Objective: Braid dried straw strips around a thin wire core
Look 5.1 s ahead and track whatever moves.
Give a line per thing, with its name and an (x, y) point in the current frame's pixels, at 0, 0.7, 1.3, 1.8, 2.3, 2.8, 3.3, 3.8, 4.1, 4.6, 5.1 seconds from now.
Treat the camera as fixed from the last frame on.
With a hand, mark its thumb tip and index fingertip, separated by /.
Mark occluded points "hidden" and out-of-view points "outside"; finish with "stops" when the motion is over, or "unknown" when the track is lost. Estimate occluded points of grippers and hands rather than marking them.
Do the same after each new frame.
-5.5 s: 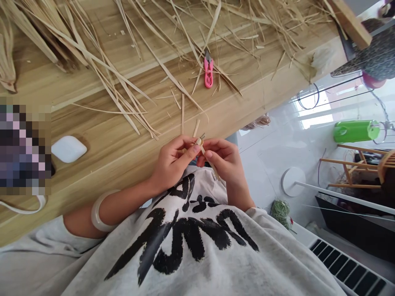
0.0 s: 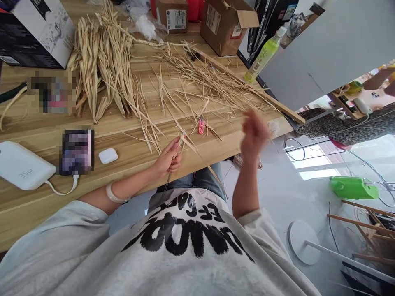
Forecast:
straw-wrapped wire core: (177, 150) (181, 149) (186, 152) (187, 155) (184, 155) (182, 158) (182, 158) (181, 155) (180, 155) (175, 157) (175, 158)
long dried straw strip: hidden hidden (209, 163) (204, 169) (198, 174) (196, 173) (198, 172) (200, 173) (199, 175) (196, 172) (196, 168)
left hand: (182, 143)/(185, 138) (183, 146)/(185, 140) (185, 153)/(192, 151) (181, 153)/(190, 151) (184, 157)/(185, 163) (185, 160)/(186, 161) (182, 158)/(184, 160) (181, 156)/(183, 159) (180, 153)/(178, 165) (175, 147)/(178, 160) (178, 150)/(178, 162)

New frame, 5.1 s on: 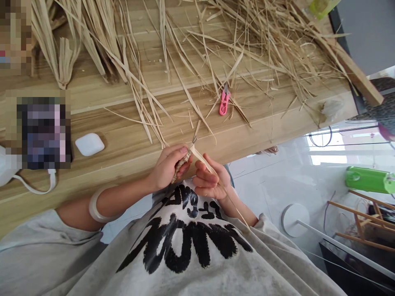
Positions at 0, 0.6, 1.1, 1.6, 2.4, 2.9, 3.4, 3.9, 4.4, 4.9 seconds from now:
straw-wrapped wire core: (184, 159) (189, 150) (185, 145) (192, 149) (195, 149) (193, 147) (192, 147) (190, 147) stops
long dried straw strip: (215, 176) (215, 191) (201, 181) (199, 159) (202, 142) (201, 143) (197, 149) (204, 165) (189, 171) (179, 196)
left hand: (189, 147)/(188, 163) (193, 147)/(191, 155) (192, 145)/(185, 152) (198, 154)/(187, 161) (200, 156)/(195, 158) (198, 154)/(199, 140) (195, 152)/(195, 147) (190, 149)/(195, 143) (189, 150)/(190, 148) (189, 150)/(195, 148)
right hand: (201, 151)/(200, 171) (208, 168)/(204, 180) (203, 169)/(201, 141) (202, 146)/(199, 151) (203, 150)/(194, 148) (207, 152)/(195, 148) (205, 157)/(192, 151) (195, 166)/(198, 170) (191, 187)/(185, 192) (203, 173)/(187, 169)

